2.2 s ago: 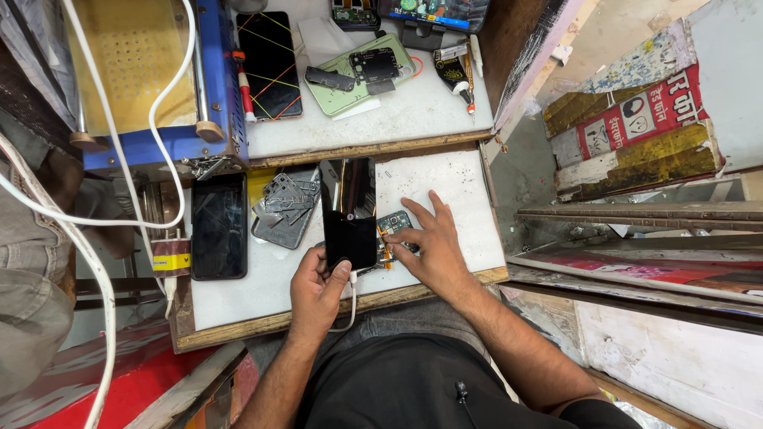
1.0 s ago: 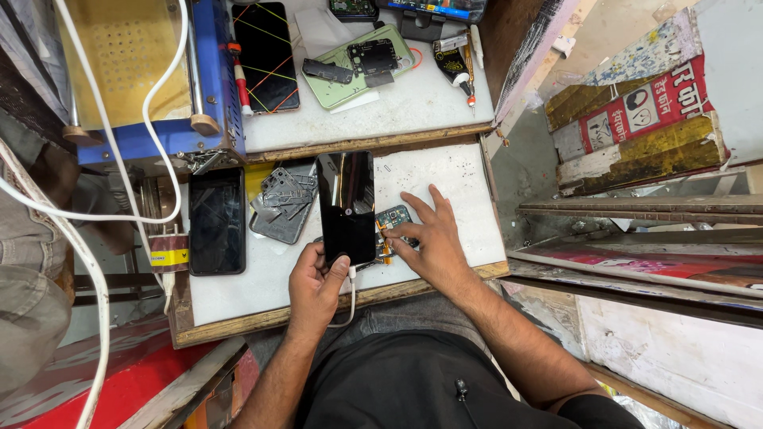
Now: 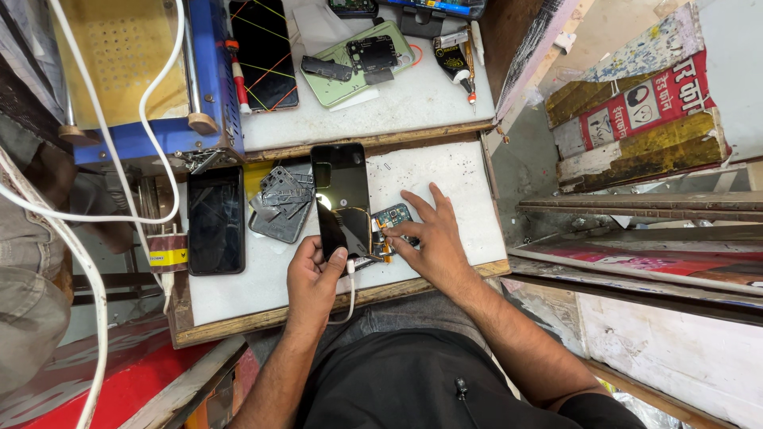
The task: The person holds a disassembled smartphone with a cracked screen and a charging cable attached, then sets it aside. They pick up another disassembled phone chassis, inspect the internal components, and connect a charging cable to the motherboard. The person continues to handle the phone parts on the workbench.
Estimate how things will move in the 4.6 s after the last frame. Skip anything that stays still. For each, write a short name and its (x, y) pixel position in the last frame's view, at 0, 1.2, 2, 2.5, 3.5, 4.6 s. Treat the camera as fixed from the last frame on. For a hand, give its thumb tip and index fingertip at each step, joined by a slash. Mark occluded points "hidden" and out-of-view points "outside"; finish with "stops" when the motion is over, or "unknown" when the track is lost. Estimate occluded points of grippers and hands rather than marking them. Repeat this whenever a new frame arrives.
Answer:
right hand: (391, 243)/(391, 236) (390, 243)/(390, 236) (440, 198)/(419, 175) (420, 181)/(389, 167) (411, 177)/(382, 165) (403, 172)/(376, 163)

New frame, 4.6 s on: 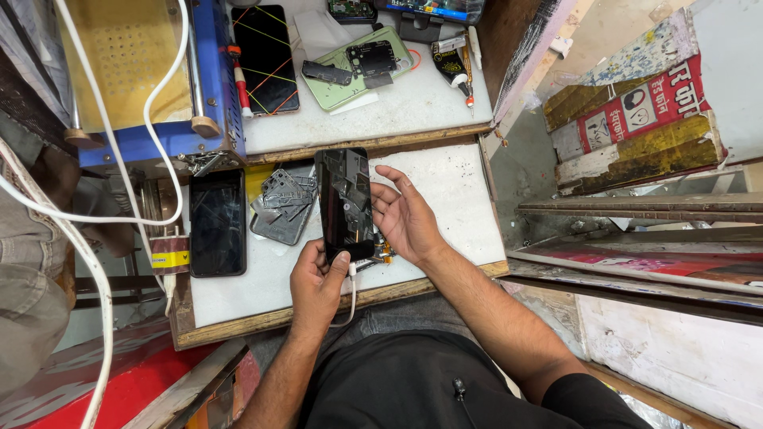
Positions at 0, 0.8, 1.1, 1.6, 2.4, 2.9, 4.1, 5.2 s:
right hand: (402, 174)/(376, 166) (398, 178)/(370, 173) (396, 179)/(369, 173) (393, 180)/(367, 173) (413, 216)/(401, 203) (410, 232)/(402, 217) (407, 228)/(398, 188) (408, 235)/(398, 197)

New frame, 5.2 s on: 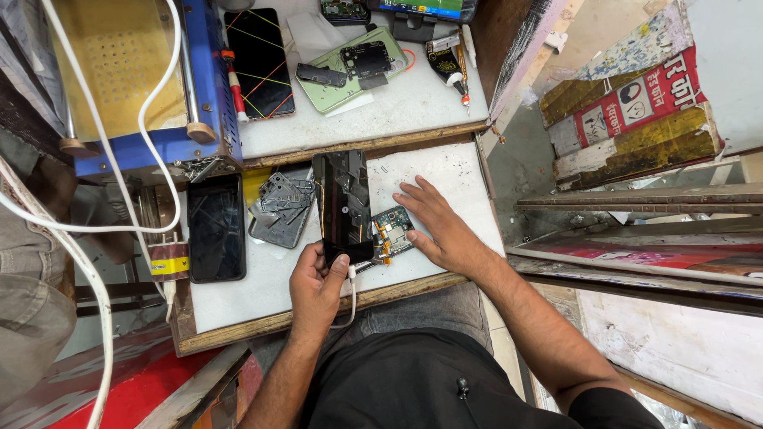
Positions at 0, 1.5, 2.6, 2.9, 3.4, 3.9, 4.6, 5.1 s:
right hand: (407, 235)/(396, 197) (403, 239)/(395, 224) (391, 250)/(384, 224) (411, 239)/(403, 211) (419, 195)/(392, 187) (439, 197)/(414, 191) (414, 207)/(395, 199) (408, 216)/(392, 204)

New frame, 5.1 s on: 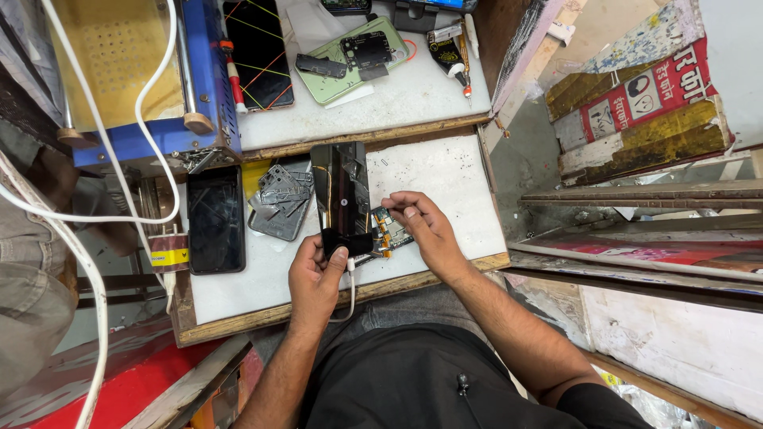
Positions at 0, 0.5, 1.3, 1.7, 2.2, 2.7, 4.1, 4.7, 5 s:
right hand: (409, 209)/(393, 198) (407, 211)/(392, 199) (440, 193)/(424, 186) (433, 196)/(416, 190) (426, 202)/(411, 193) (423, 203)/(409, 195) (421, 204)/(407, 195) (414, 209)/(406, 196) (413, 209)/(405, 196)

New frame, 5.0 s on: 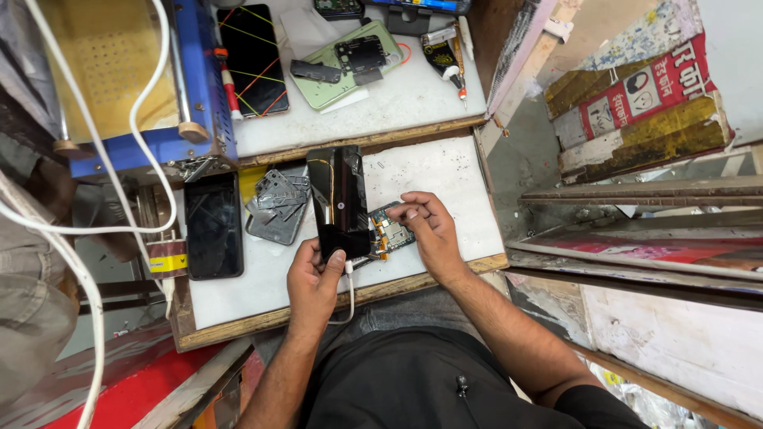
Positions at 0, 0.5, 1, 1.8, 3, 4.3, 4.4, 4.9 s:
right hand: (411, 212)/(403, 198) (410, 212)/(402, 198) (410, 214)/(403, 200) (410, 213)/(402, 201) (418, 173)/(392, 168) (400, 169)/(376, 166) stops

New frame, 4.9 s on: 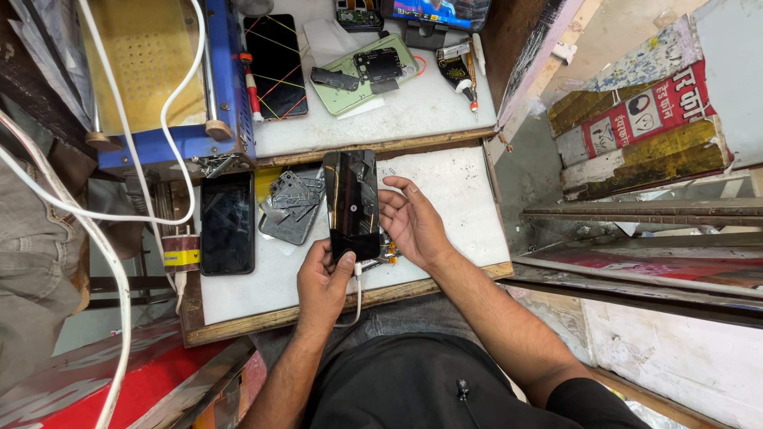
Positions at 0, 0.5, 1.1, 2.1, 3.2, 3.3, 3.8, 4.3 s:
right hand: (408, 179)/(383, 176) (419, 184)/(398, 177) (413, 245)/(405, 225) (400, 244)/(396, 230) (393, 236)/(394, 230) stops

